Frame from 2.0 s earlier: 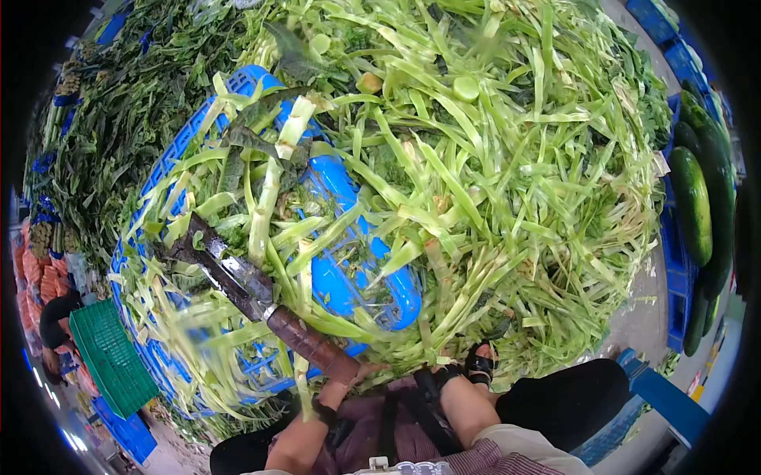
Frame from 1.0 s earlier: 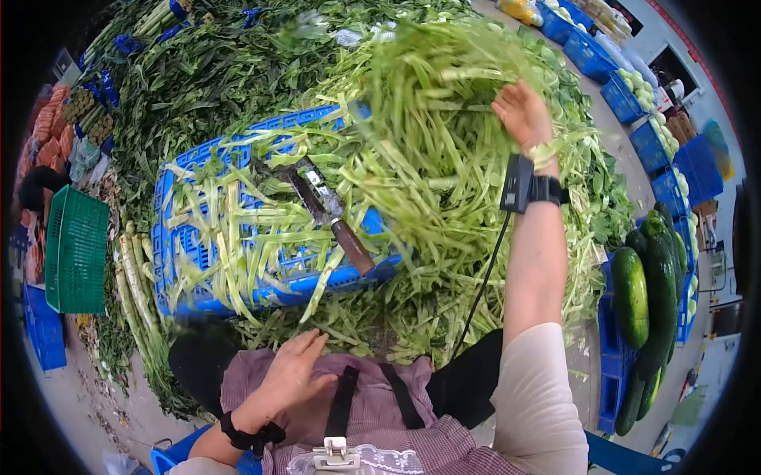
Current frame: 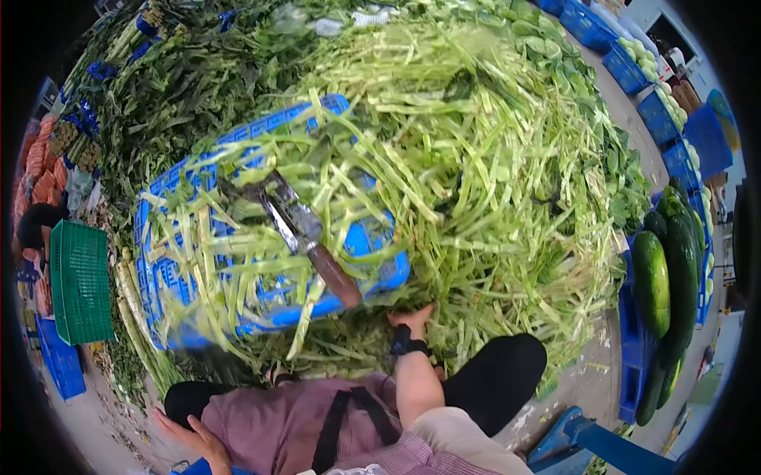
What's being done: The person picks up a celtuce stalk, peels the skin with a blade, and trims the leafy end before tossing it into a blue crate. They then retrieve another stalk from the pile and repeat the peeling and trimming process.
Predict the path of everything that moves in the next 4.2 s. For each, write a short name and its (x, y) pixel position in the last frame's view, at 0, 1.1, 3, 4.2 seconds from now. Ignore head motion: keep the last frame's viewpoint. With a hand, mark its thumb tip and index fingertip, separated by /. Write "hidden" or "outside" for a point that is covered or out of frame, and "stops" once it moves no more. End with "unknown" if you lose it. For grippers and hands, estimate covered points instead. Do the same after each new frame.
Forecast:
wooden-handled peeling knife: (307, 242) (307, 242) hidden (445, 177)
bunch of celtuce peels: (422, 291) (425, 122) hidden hidden
left hand: (188, 415)/(156, 408) (188, 392)/(155, 382) unknown
right hand: (436, 302)/(408, 297) (428, 245)/(443, 210) unknown

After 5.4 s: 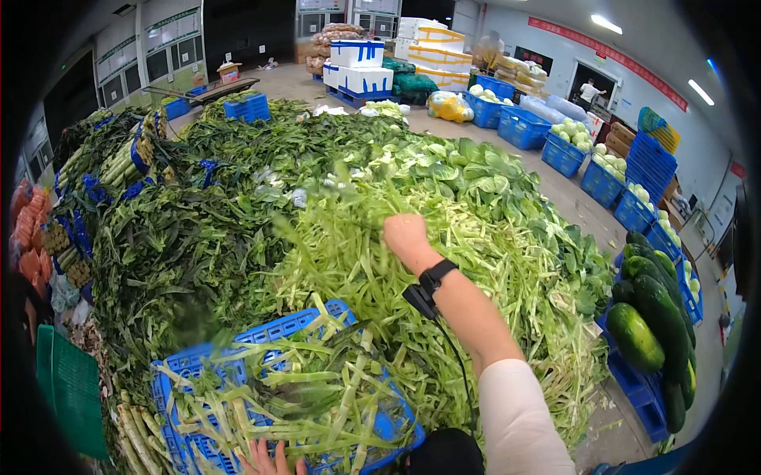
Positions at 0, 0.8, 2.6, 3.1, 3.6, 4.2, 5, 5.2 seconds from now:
wooden-handled peeling knife: hidden (459, 398) (391, 456) hidden hidden (345, 462) (383, 442) (369, 459)
left hand: (298, 461)/(280, 444) (276, 466)/(256, 449) outside/(176, 469) unknown
right hand: (390, 234)/(395, 235) (491, 427)/(499, 403) (432, 470)/(430, 461) unknown

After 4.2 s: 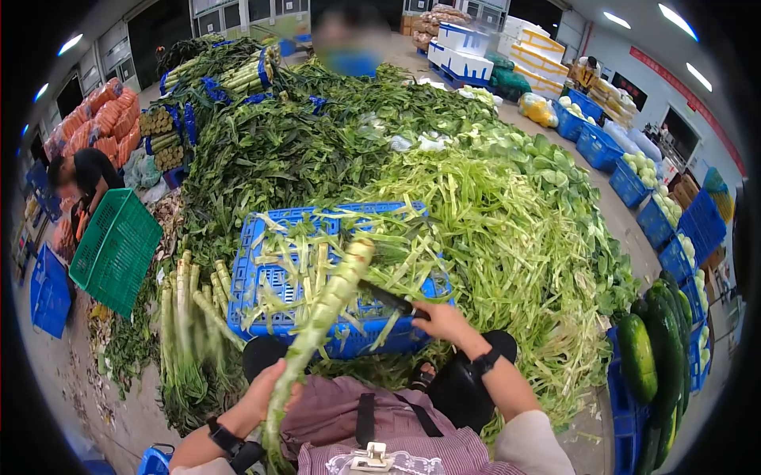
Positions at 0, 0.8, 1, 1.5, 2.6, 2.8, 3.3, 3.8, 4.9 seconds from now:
wooden-handled peeling knife: (392, 302) (426, 293) (414, 300) (456, 276) (475, 269) (379, 363) (417, 300) (411, 301) (464, 279)
celtuce stalk: (312, 336) (365, 337) (370, 357) (390, 359) (385, 346) (380, 345) (381, 354) (378, 361) (375, 354)
left hand: (277, 358)/(296, 374) (339, 357)/(347, 368) (342, 376)/(352, 390) (355, 387)/(372, 393) (360, 366)/(375, 389) (361, 371)/(373, 382) (357, 380)/(370, 390) (355, 375)/(366, 373) (347, 371)/(366, 389)
right hand: (419, 322)/(419, 302) (431, 325)/(439, 300) (431, 330)/(435, 305) (469, 313)/(471, 306) (471, 299)/(475, 289) (419, 358)/(413, 346) (446, 317)/(447, 307) (434, 330)/(432, 314) (465, 313)/(468, 302)

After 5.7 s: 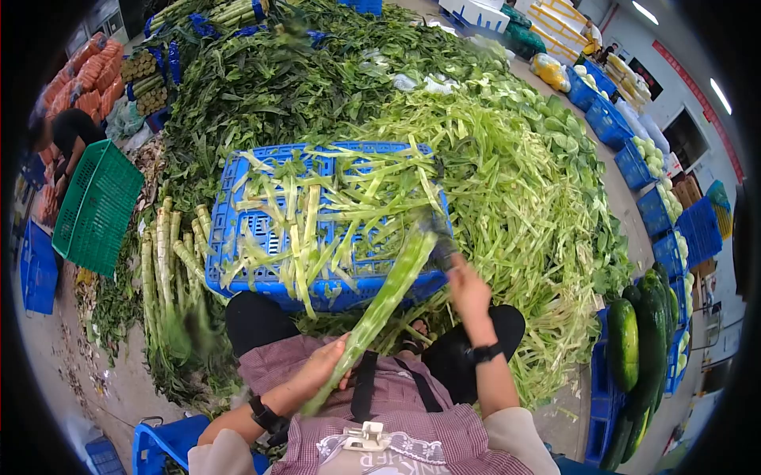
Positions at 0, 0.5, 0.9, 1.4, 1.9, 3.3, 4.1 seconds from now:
wooden-handled peeling knife: (441, 241) (459, 238) (349, 314) (411, 265) (431, 255) (388, 285) (404, 284)
left hand: (342, 343)/(353, 335) (341, 339)/(360, 357) (338, 333)/(350, 333) (341, 335)/(349, 327) (340, 334)/(357, 346) (342, 334)/(356, 353) (338, 340)/(354, 369)
right hand: (452, 279)/(455, 271) (462, 280)/(467, 270) (402, 320)/(395, 303) (435, 292)/(437, 281) (444, 289)/(447, 275) (428, 305)/(428, 294) (433, 318)/(432, 301)

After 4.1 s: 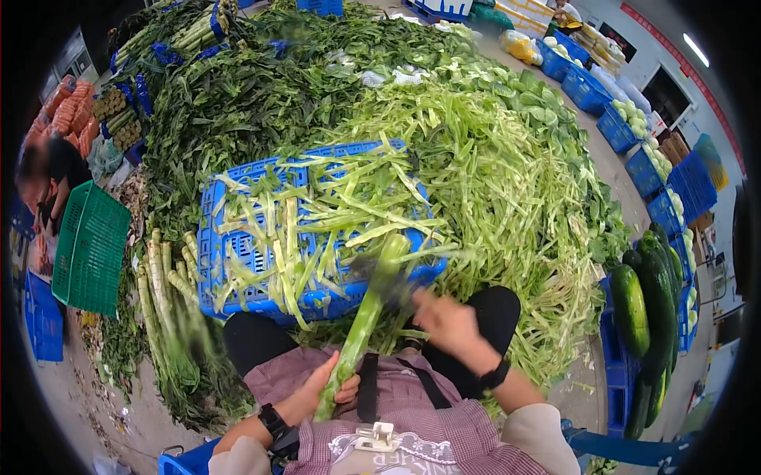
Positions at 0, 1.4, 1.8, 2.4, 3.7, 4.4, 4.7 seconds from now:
wooden-handled peeling knife: (390, 285) (445, 224) (397, 256) (384, 252) (485, 231) (359, 298) (409, 236)
celtuce stalk: (361, 328) (353, 328) (353, 326) (353, 328) (313, 256) (359, 317) (360, 322)
left hand: (334, 348)/(353, 376) (323, 361)/(340, 379) (323, 363)/(341, 376) (330, 365)/(344, 373) (288, 292)/(274, 271) (338, 337)/(358, 340) (339, 337)/(357, 343)
right hand: (425, 315)/(421, 298) (457, 260)/(464, 255) (415, 287)/(429, 276) (409, 283)/(419, 283) (485, 263)/(500, 254) (399, 317)/(393, 298) (429, 267)/(430, 247)

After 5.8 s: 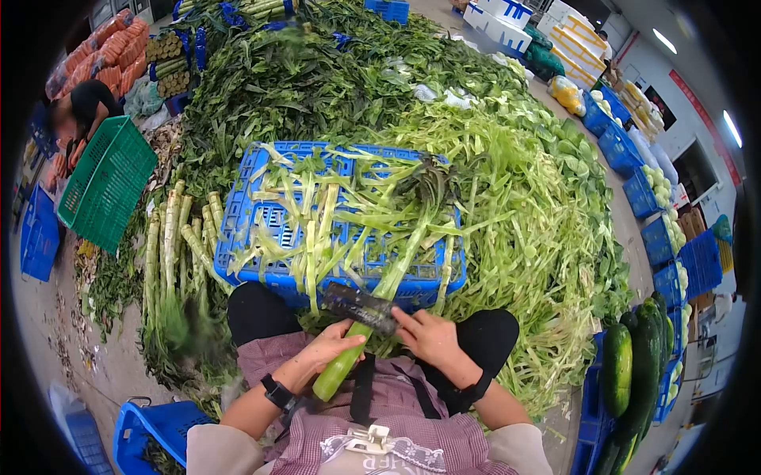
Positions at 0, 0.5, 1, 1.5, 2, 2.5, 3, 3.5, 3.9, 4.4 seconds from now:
wooden-handled peeling knife: (364, 310) (374, 307) (370, 321) (366, 320) (387, 286) (431, 236) (437, 240) (411, 257) (469, 224) (424, 250)
left hand: (366, 338)/(368, 321) (370, 342)/(367, 317) (371, 344)/(377, 337) (379, 350)/(381, 345) (369, 340)/(377, 342) (372, 342)/(371, 336) (373, 341)/(372, 338) (371, 343)/(373, 336) (368, 338)/(362, 326) (372, 347)/(364, 337)
right hand: (405, 326)/(402, 304) (415, 317)/(413, 297) (413, 328)/(406, 308) (409, 328)/(404, 308) (421, 307)/(420, 289) (441, 270)/(445, 255) (452, 264)/(457, 250) (436, 284)/(439, 263) (470, 263)/(477, 248) (440, 281)/(445, 262)

